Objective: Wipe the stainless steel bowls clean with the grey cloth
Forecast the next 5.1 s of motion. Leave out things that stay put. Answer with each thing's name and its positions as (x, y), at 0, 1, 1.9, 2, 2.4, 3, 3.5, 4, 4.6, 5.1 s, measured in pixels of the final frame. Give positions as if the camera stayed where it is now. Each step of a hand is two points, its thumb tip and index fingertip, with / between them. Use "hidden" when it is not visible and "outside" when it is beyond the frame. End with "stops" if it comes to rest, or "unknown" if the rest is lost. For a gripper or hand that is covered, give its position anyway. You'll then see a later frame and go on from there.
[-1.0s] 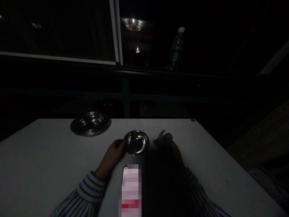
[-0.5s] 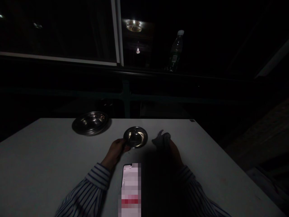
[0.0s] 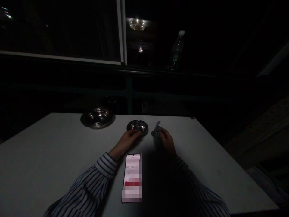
small stainless steel bowl: (137, 128) (136, 119) stops
grey cloth: (158, 135) (151, 127) (143, 122) (141, 124) (143, 123) (151, 118) (146, 119) (148, 125) (149, 130) (148, 125)
right hand: (160, 132)/(157, 129) (158, 120)/(159, 114) (157, 124)/(155, 122) (156, 128)/(152, 125) (154, 125)/(154, 114) (154, 120)/(151, 117) (153, 120)/(146, 120) (166, 114)/(162, 114) (172, 114)/(172, 112) (168, 117)/(169, 111)

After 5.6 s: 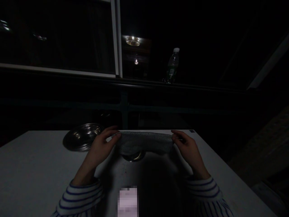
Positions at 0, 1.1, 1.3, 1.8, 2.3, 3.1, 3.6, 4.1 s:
grey cloth: (145, 143) (145, 158) (152, 149) (148, 150) (146, 152) (146, 148) (147, 144) (144, 145)
left hand: (121, 134)/(122, 133) (126, 131)/(125, 130) (135, 137)/(135, 135) (141, 141)/(138, 143) (137, 144)/(136, 134) (140, 143)/(139, 136) (140, 145)/(139, 136) (128, 131)/(135, 135)
right hand: (173, 137)/(171, 132) (154, 145)/(152, 146) (161, 139)/(157, 134) (157, 139)/(161, 130) (157, 147)/(156, 135) (158, 141)/(157, 133) (158, 141)/(155, 136) (157, 142)/(152, 137)

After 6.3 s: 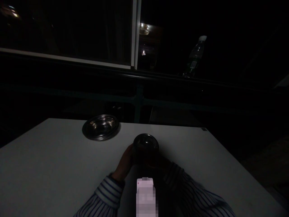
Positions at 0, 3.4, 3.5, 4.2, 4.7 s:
grey cloth: hidden hidden (138, 155) (141, 147) (137, 150)

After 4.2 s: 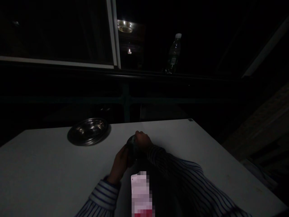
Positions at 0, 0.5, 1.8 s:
grey cloth: (133, 145) (129, 149) (138, 139)
right hand: (136, 139)/(134, 136) (130, 145)/(128, 143) (134, 142)/(134, 141)

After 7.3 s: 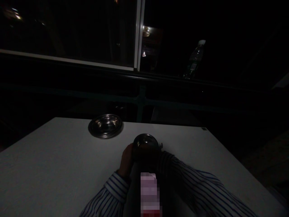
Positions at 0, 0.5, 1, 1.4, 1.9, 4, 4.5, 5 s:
grey cloth: hidden (138, 153) (138, 150) (138, 147) (141, 141) (160, 152) (171, 157) (170, 163)

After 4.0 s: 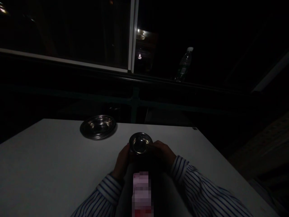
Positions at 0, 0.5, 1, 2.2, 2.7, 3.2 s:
small stainless steel bowl: hidden (142, 144) (143, 143) (143, 143) (151, 136) (168, 137)
grey cloth: (154, 153) (164, 157) (164, 163) (158, 164) stops
right hand: (149, 149)/(146, 146) (167, 152)/(165, 148) (170, 158)/(167, 156) (154, 142)/(155, 146) (163, 138)/(162, 137) (179, 137)/(178, 137)

